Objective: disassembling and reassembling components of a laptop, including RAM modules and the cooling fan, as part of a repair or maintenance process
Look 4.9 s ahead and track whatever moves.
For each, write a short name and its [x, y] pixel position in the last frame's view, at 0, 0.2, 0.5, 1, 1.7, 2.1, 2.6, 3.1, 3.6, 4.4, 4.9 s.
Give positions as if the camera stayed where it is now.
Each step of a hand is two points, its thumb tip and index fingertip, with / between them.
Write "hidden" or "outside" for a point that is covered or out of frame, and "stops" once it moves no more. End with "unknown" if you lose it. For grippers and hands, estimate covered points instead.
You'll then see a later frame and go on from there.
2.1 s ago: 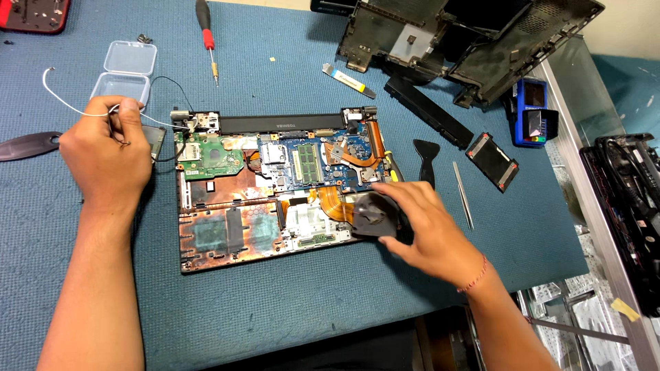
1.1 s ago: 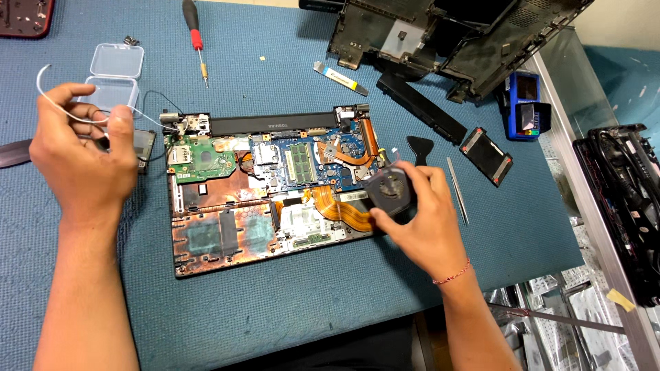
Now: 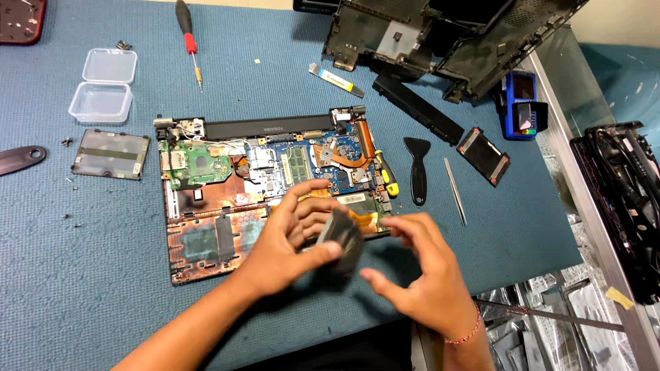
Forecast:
black laptop cooling fan: [341, 242] [311, 317] [294, 337] [359, 250] [357, 211] [361, 215] [361, 212] stops
left hand: [338, 251]/[327, 186] [349, 246]/[338, 206] [319, 222]/[318, 202] [325, 224]/[331, 205] [337, 243]/[348, 200] [356, 240]/[362, 192] [360, 234]/[362, 189] [361, 232]/[362, 189] [369, 232]/[368, 192] [358, 236]/[358, 169] [360, 231]/[357, 177]
right hand: [364, 271]/[380, 224] [332, 295]/[352, 236] [308, 326]/[301, 310] [337, 275]/[371, 227] [340, 231]/[375, 204] [368, 235]/[389, 208] [401, 240]/[422, 218] [404, 237]/[421, 216] [380, 237]/[387, 215] [374, 204]/[370, 188] [381, 234]/[383, 207]

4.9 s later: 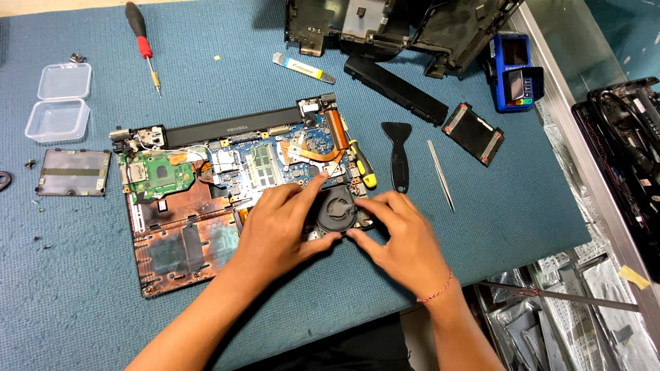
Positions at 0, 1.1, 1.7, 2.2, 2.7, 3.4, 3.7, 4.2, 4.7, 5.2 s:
black laptop cooling fan: [336, 208] [337, 206] [339, 207] [339, 206] [338, 206] [325, 219] hidden hidden hidden hidden
left hand: [333, 230]/[321, 175] [338, 224]/[331, 184] [339, 232]/[331, 184] [339, 228]/[337, 199] [335, 226]/[334, 199] [327, 246]/[326, 206] [352, 239]/[347, 230] [355, 228]/[350, 222] [356, 227]/[346, 225] [350, 227]/[342, 225]
right hand: [354, 232]/[355, 203] [355, 224]/[356, 209] [357, 229]/[362, 206] [379, 222]/[380, 206] [374, 225]/[370, 217] [373, 229]/[382, 226] [378, 228]/[386, 220] stops

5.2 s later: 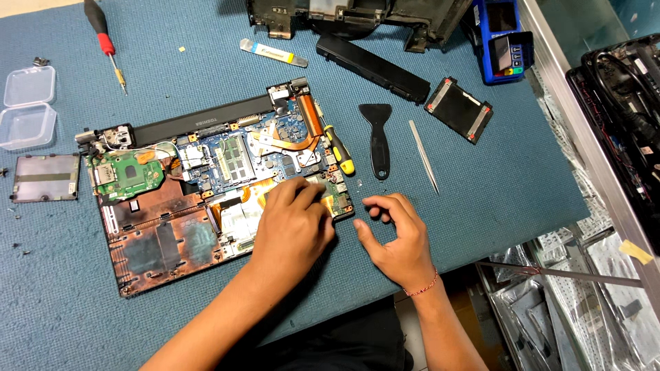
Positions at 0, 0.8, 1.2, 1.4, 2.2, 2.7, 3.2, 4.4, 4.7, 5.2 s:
black laptop cooling fan: hidden hidden hidden [298, 209] [315, 200] [314, 196] [300, 198] [303, 192] [299, 196] [298, 199]
left hand: [327, 216]/[320, 214] [328, 220]/[323, 219] [334, 222]/[326, 212] [305, 233]/[294, 183] [325, 216]/[314, 185] [323, 216]/[312, 181] [309, 218]/[299, 180] [295, 233]/[259, 154] [290, 243]/[254, 165] [283, 237]/[251, 164]
right hand: [354, 219]/[362, 203] [349, 216]/[351, 202] [347, 215]/[349, 204] [347, 217]/[350, 202] [345, 217]/[349, 202] [348, 217]/[350, 200] [348, 215]/[349, 199] [339, 216]/[353, 180] [298, 226]/[295, 169] [298, 231]/[288, 175]

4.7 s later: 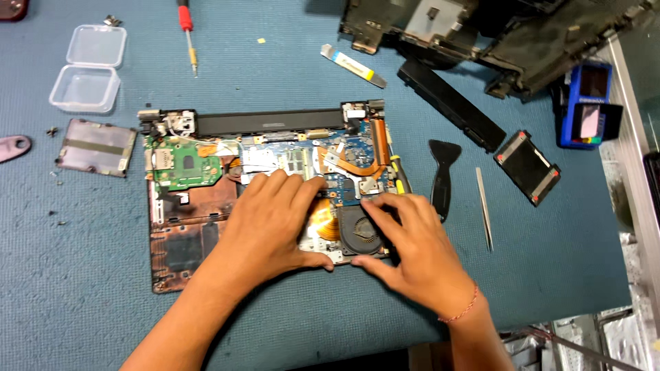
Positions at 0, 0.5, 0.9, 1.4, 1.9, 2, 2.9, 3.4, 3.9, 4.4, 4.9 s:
yellow and black screwdriver: [399, 175] [399, 175] [399, 175] [399, 175] [399, 175] [399, 175] [399, 175] [407, 179] [562, 203] [472, 214] [468, 212]
left hand: [335, 274]/[319, 185] [327, 263]/[314, 183] [327, 265]/[314, 183] [339, 258]/[331, 196] [353, 255]/[350, 215] [351, 257]/[352, 215] [368, 272]/[359, 208] [334, 215]/[327, 184] [327, 207]/[327, 187] [340, 214]/[339, 193] [374, 268]/[374, 241]
right hand: [351, 260]/[363, 201] [350, 265]/[351, 204] [351, 261]/[354, 202] [353, 271]/[360, 204] [371, 252]/[379, 217] [390, 245]/[400, 208] [480, 215]/[479, 204] [415, 203]/[422, 185] [618, 204]/[599, 183] [494, 206]/[496, 188] [498, 206]/[494, 177]

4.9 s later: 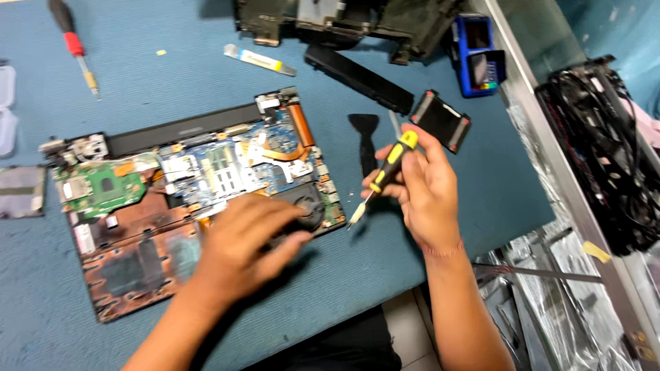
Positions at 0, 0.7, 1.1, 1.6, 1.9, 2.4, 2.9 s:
yellow and black screwdriver: [390, 168] [364, 212] [356, 228] [392, 245] [379, 246] [371, 244] [366, 250]
left hand: [308, 236]/[301, 211] [295, 226]/[287, 206] [288, 229]/[284, 215] [279, 218]/[285, 215] [283, 220]/[289, 216] [278, 219]/[284, 212] [268, 220]/[268, 222]
right hand: [407, 154]/[402, 130] [377, 224]/[396, 196] [365, 241]/[383, 219] [400, 259]/[448, 230] [383, 262]/[430, 236] [379, 261]/[419, 238] [376, 266]/[412, 248]

